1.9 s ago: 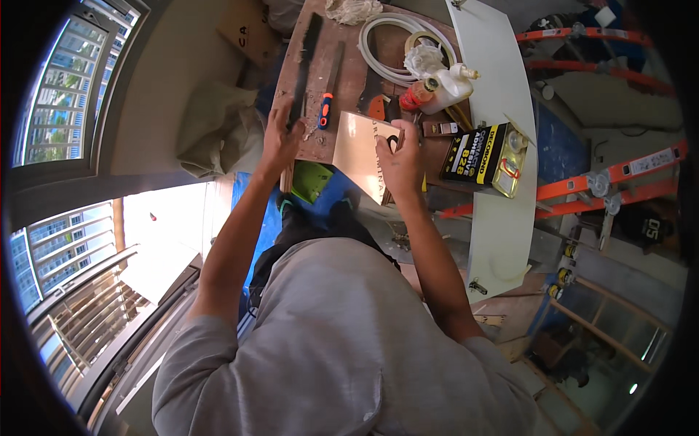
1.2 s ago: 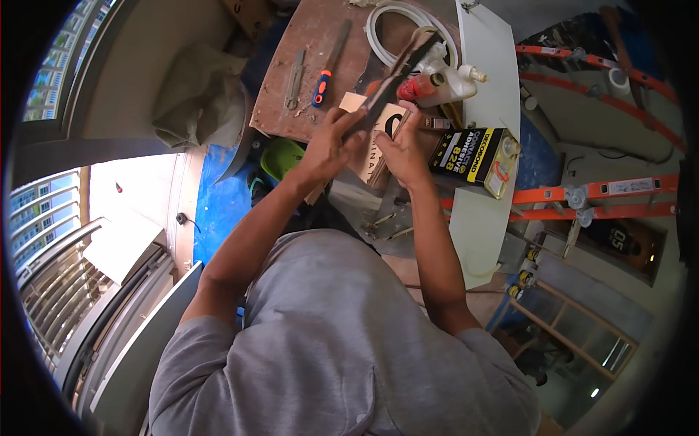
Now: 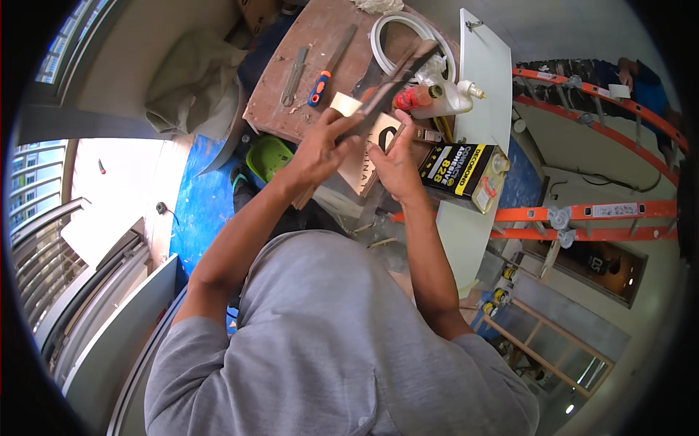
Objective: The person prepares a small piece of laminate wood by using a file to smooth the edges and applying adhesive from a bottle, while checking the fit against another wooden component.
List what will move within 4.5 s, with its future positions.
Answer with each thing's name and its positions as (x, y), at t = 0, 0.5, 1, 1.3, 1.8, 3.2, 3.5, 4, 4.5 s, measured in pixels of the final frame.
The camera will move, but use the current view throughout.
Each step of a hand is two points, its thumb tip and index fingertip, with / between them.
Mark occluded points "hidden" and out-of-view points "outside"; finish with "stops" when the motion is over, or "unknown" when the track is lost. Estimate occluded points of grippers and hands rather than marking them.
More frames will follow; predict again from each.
small laminated wood board with black lettering: (360, 146) (361, 144) (353, 143) (352, 142) (353, 126) (345, 122) (347, 122) (348, 143) (345, 122)
long wooden sanding stick with dark sandpaper: (364, 118) (353, 117) (340, 120) (346, 115) (374, 128) (370, 125) (359, 122) (316, 111) (364, 125)
left hand: (359, 145)/(366, 116) (349, 139)/(354, 112) (339, 146)/(345, 116) (345, 145)/(351, 115) (353, 155)/(359, 124) (349, 154)/(355, 124) (342, 148)/(350, 117) (318, 137)/(322, 112) (342, 156)/(352, 125)
right hand: (370, 144)/(395, 111) (373, 146)/(395, 113) (370, 143)/(388, 115) (367, 140)/(391, 107) (374, 144)/(395, 118) (369, 149)/(386, 118) (368, 149)/(380, 118) stops

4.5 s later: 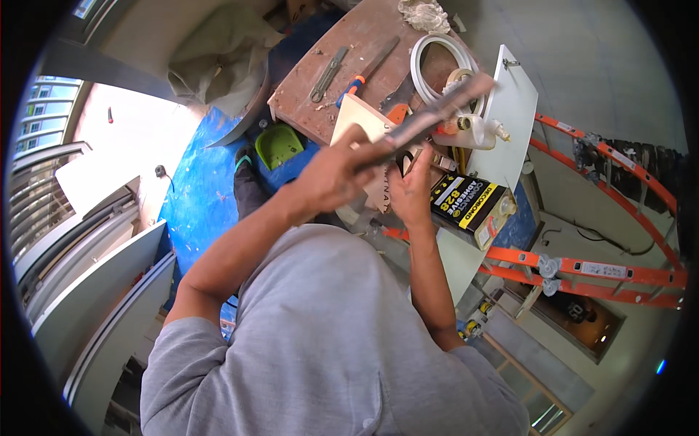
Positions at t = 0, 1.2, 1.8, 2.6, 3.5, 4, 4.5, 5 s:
small laminated wood board with black lettering: (372, 133) (370, 128) (376, 156) (379, 156) (372, 155) (368, 154) (370, 156) (374, 164)
long wooden sanding stick with dark sandpaper: (391, 142) (391, 131) (360, 115) (365, 132) (351, 103) (345, 91) (349, 108) (377, 138)
left hand: (362, 167)/(379, 139) (372, 158)/(379, 127) (358, 138)/(362, 116) (355, 153)/(359, 127) (351, 122)/(349, 102) (347, 104)/(344, 87) (346, 125)/(342, 107) (366, 168)/(369, 143)

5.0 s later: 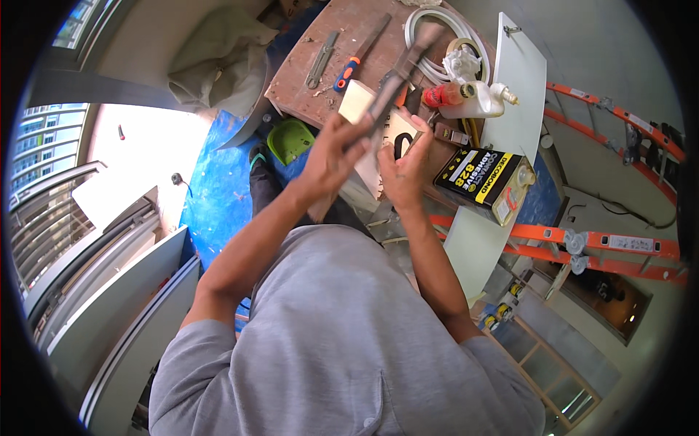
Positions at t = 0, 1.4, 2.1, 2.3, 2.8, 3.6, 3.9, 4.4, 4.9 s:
small laminated wood board with black lettering: (376, 142) (368, 113) (353, 117) (341, 101) (341, 95) (421, 161) (383, 155) (320, 165) (302, 153)
long wooden sanding stick with dark sandpaper: (374, 113) (400, 111) (318, 83) (337, 64) (346, 68) (330, 57) (338, 41) stops
left hand: (367, 146)/(367, 121) (380, 155)/(384, 120) (312, 119)/(309, 87) (331, 96)/(336, 60) (321, 116)/(339, 80) (318, 69)/(318, 43) (354, 78)/(373, 60) (317, 105)/(342, 73) (293, 96)/(321, 69)
right hand: (389, 145)/(413, 118) (379, 130)/(413, 93) (353, 111)/(377, 75) (326, 99)/(354, 65) (317, 104)/(339, 66) (480, 192)/(497, 155) (444, 184)/(459, 168) (364, 122)/(375, 122) (371, 108)/(366, 107)

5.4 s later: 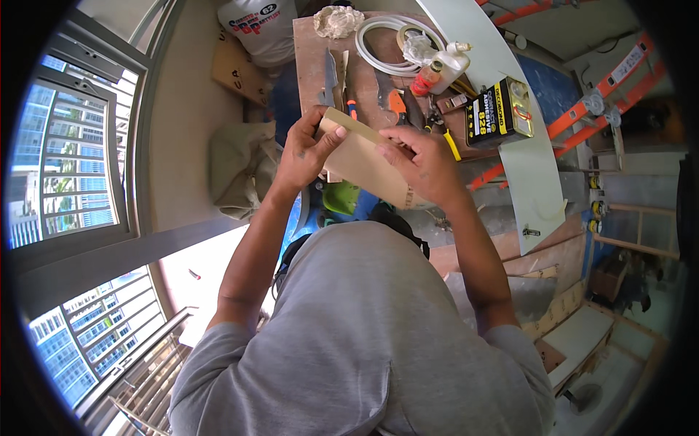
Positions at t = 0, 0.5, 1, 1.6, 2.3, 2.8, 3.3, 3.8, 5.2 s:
small laminated wood board with black lettering: (366, 158) (389, 153) (407, 154) (389, 137) (385, 139) (377, 145) stops
long wooden sanding stick with dark sandpaper: (335, 98) (335, 98) (335, 98) (335, 98) (331, 109) (392, 113) (400, 104) (393, 100) (386, 97)
left hand: (348, 127)/(344, 118) (383, 89)/(389, 83) (414, 138)/(410, 110) (395, 140)/(388, 123) (338, 136)/(323, 111) (378, 141)/(365, 137) (379, 128)/(375, 129) (376, 117)/(368, 115) (373, 108)/(362, 101)
right hand: (382, 148)/(386, 133) (415, 113)/(383, 111) (428, 109)/(395, 105) (394, 112)/(383, 107) (389, 94)/(380, 93) (379, 95)/(374, 98) (380, 102)/(377, 100) stops

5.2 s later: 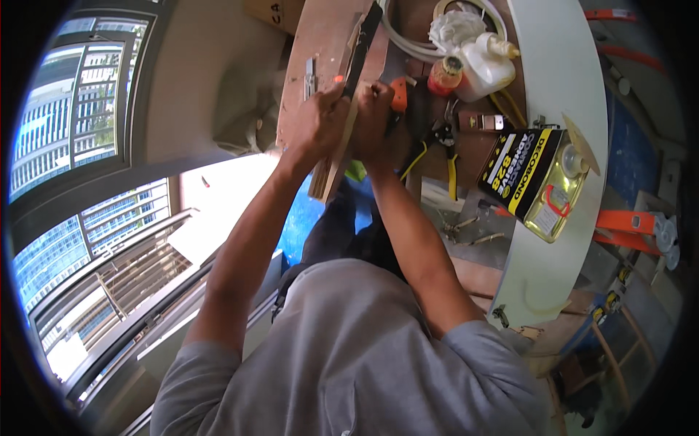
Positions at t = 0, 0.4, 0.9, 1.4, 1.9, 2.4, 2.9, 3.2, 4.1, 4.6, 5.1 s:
small laminated wood board with black lettering: (345, 140) (345, 129) (358, 127) (352, 142) (359, 133) (364, 146) (318, 161) (296, 160) (247, 168) (245, 171) (272, 169)
long wooden sanding stick with dark sandpaper: (343, 96) (340, 96) (340, 131) (342, 117) (352, 107) (310, 78) (282, 57) stops
left hand: (341, 100)/(339, 85) (341, 106)/(337, 90) (335, 137)/(333, 118) (339, 126)/(341, 109) (347, 114)/(348, 101) (322, 89)/(311, 72) (286, 122)/(307, 108) (259, 122)/(283, 108) (226, 129)/(254, 109) (227, 130)/(257, 112) (237, 131)/(272, 119)
right hand: (364, 88)/(366, 82) (363, 87)/(366, 82) (371, 89)/(372, 83) (373, 90)/(372, 83) (367, 91)/(370, 85) (370, 117)/(398, 82) (355, 132)/(388, 89) (319, 166)/(342, 137) (252, 176)/(257, 160) (249, 176)/(257, 169) (265, 130)/(278, 133)

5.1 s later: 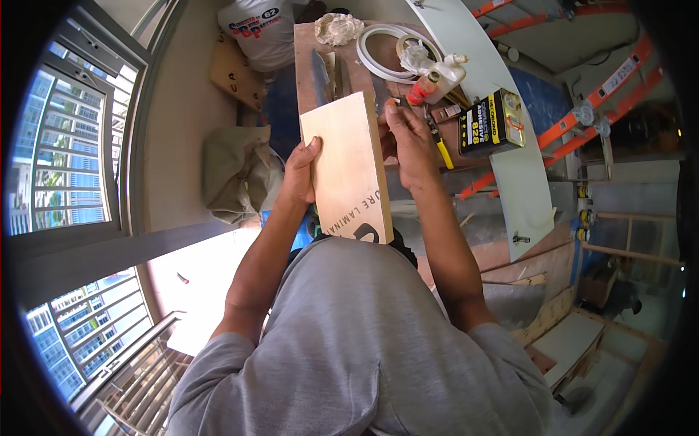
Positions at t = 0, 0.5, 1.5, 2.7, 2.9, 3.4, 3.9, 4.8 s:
small laminated wood board with black lettering: (347, 169) (348, 183) (363, 191) (351, 173) (348, 173) (351, 179) stops
left hand: (315, 139)/(333, 132) (320, 150)/(345, 143) (339, 153)/(359, 149) (322, 144)/(329, 135) (319, 145)/(324, 135) (323, 154)/(330, 140) (326, 155)/(331, 139) (319, 155)/(335, 142)
right hand: (382, 112)/(376, 121) (355, 158)/(364, 121) (398, 103)/(392, 93) (391, 176)/(399, 189) (386, 158)/(400, 176) (412, 122)/(406, 127) (386, 137)/(390, 131) (377, 118)/(375, 111)

